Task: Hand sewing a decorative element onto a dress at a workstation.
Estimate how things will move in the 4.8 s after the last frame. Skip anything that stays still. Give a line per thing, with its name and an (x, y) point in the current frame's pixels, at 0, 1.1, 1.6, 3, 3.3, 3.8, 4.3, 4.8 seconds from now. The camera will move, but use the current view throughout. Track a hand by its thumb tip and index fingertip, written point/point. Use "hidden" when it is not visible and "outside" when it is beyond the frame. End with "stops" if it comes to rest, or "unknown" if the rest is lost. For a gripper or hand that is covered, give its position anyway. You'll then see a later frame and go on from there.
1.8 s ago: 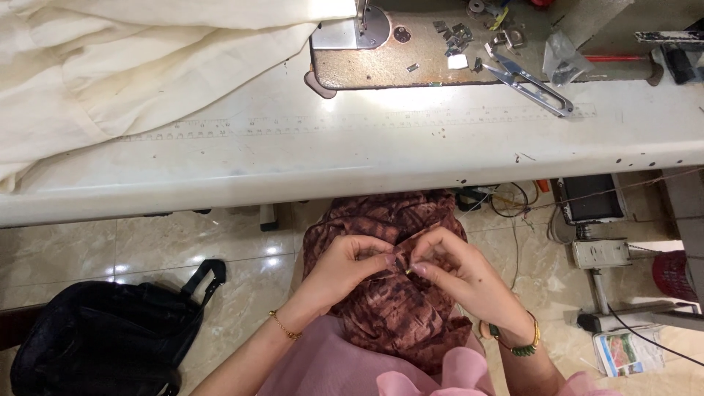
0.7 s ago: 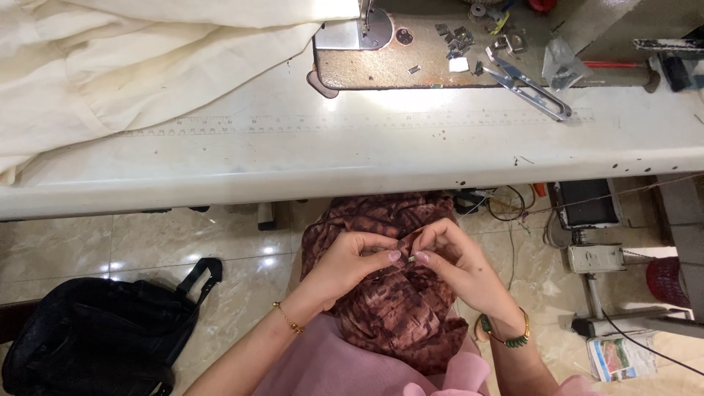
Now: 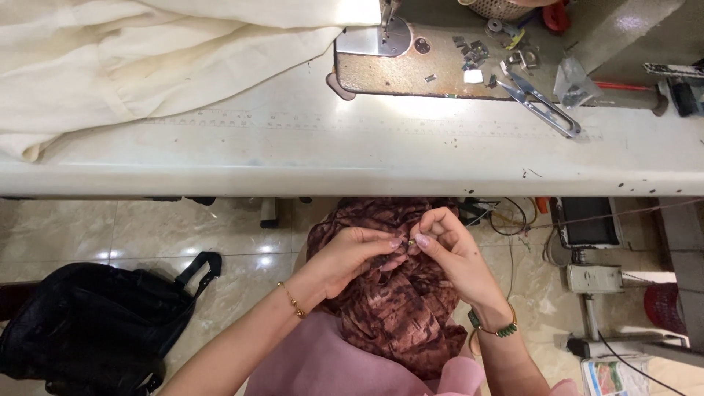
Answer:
thin sewing needle with thread: (410, 240) (403, 241) (403, 245) hidden (402, 277) (403, 278) (405, 270) (401, 269)
left hand: (395, 242)/(403, 244) (394, 240)/(399, 243) (394, 248)/(399, 252) (394, 267)/(399, 267) stops
right hand: (419, 237)/(422, 231) (410, 238)/(411, 230) (409, 243)/(411, 231) (400, 304)/(427, 292) (404, 287)/(415, 276) (408, 286)/(413, 276) (404, 281)/(415, 268) (402, 282)/(408, 267)

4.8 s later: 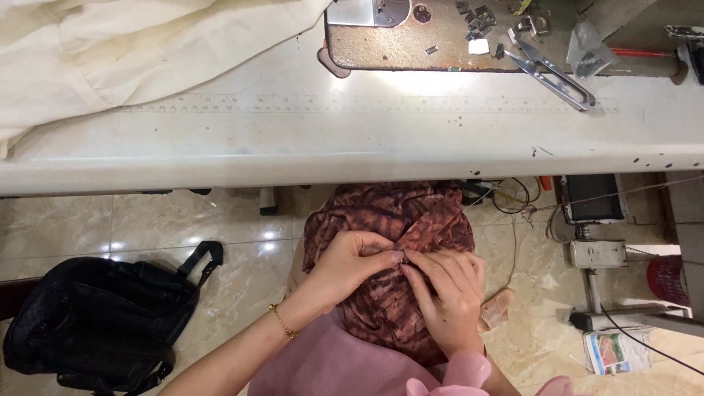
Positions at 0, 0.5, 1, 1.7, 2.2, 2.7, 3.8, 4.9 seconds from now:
thin sewing needle with thread: (404, 254) (412, 259) (414, 257) (434, 265) hidden hidden hidden hidden
left hand: (398, 256)/(401, 256) (397, 250)/(401, 251) (408, 253)/(414, 259) (398, 241)/(403, 247) (393, 263)/(393, 265) (407, 256)/(401, 250) (420, 307)/(405, 285) (422, 245)/(425, 242)
right hand: (404, 267)/(411, 252) (422, 271)/(421, 260) (413, 262)/(406, 248) (444, 277)/(439, 267) (475, 263)/(467, 265) (424, 258)/(417, 241) (436, 239)/(435, 239) (423, 229)/(420, 229)

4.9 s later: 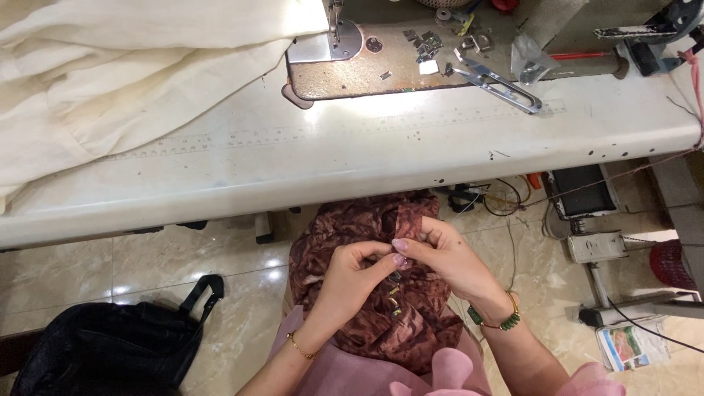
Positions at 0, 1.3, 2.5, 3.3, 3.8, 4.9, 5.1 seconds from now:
left hand: (399, 259)/(404, 255) (388, 253)/(395, 252) (385, 253)/(393, 252) (386, 257)/(393, 258) (384, 256)/(391, 257) (384, 258)/(387, 260) (389, 260)/(397, 263)
right hand: (400, 243)/(398, 243) (418, 266)/(420, 260) (410, 267)/(411, 262) (407, 270)/(409, 266) (405, 273)/(407, 268) (407, 278)/(406, 250) (418, 276)/(419, 259)

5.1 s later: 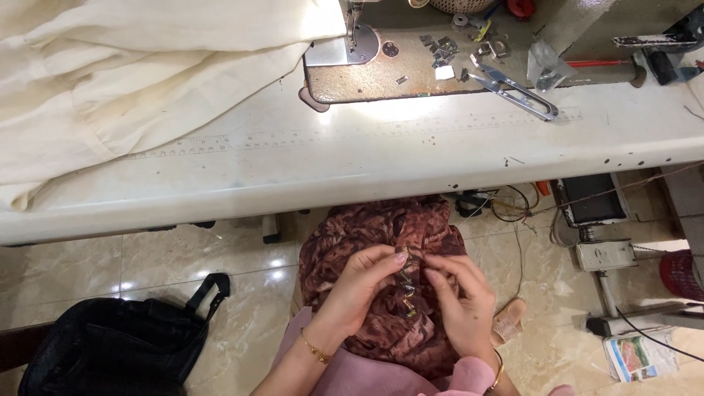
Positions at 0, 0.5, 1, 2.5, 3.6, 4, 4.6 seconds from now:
left hand: (401, 257)/(409, 261) (408, 265)/(414, 265) (406, 261)/(413, 268) (400, 252)/(403, 259) (394, 254)/(396, 255) (391, 252)/(395, 254) (393, 254)/(391, 257)
right hand: (429, 274)/(431, 257) (421, 269)/(421, 254) (422, 269)/(418, 252) (428, 271)/(428, 263) (420, 271)/(419, 266) stops

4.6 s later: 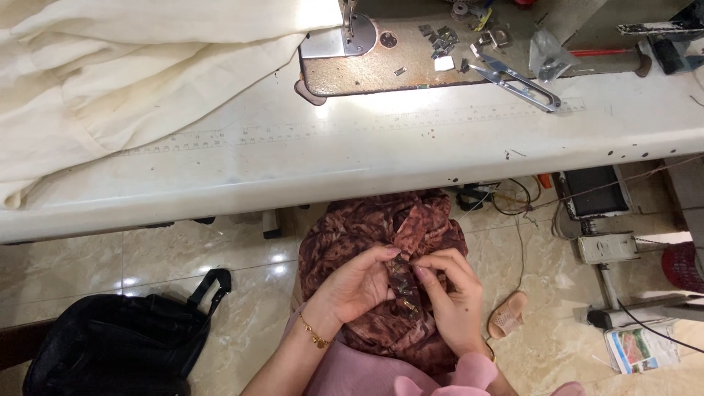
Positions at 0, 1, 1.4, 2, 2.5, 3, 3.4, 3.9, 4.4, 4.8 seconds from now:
thin sewing needle with thread: (409, 262) (409, 258) (402, 255) (405, 253) (405, 257) (421, 248) (400, 251) (414, 245) (427, 238) (437, 239)
right hand: (419, 271)/(417, 263) (421, 271)/(422, 258) (418, 271)/(412, 254) (418, 271)/(414, 254) (419, 270)/(415, 258) (433, 254)/(433, 241) (409, 259)/(410, 246) (424, 253)/(429, 236) (433, 246)/(432, 230) (439, 252)/(447, 234)

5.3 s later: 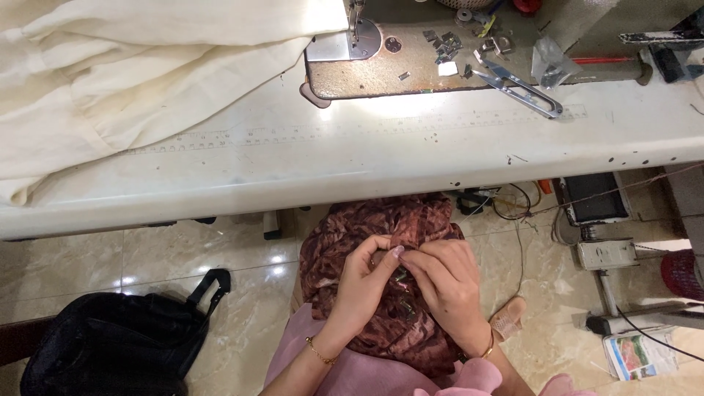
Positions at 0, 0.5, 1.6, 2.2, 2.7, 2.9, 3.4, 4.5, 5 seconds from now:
thin sewing needle with thread: (399, 255) hidden (412, 251) (402, 249) (428, 271) hidden hidden (432, 245) (414, 245)
left hand: (399, 251)/(405, 252) (393, 243)/(393, 253) (391, 242)/(391, 250) (392, 240)/(394, 249) (390, 238)/(389, 247) (392, 238)/(389, 247) (392, 238)/(390, 248) (398, 241)/(399, 247) (402, 244)/(402, 250)
right hand: (405, 263)/(410, 253) (622, 258)/(595, 264) (422, 258)/(423, 249) (406, 256)/(411, 241) (437, 273)/(432, 271) (508, 291)/(501, 289) (444, 263)/(447, 246) (441, 253)/(445, 238) (424, 254)/(425, 241)

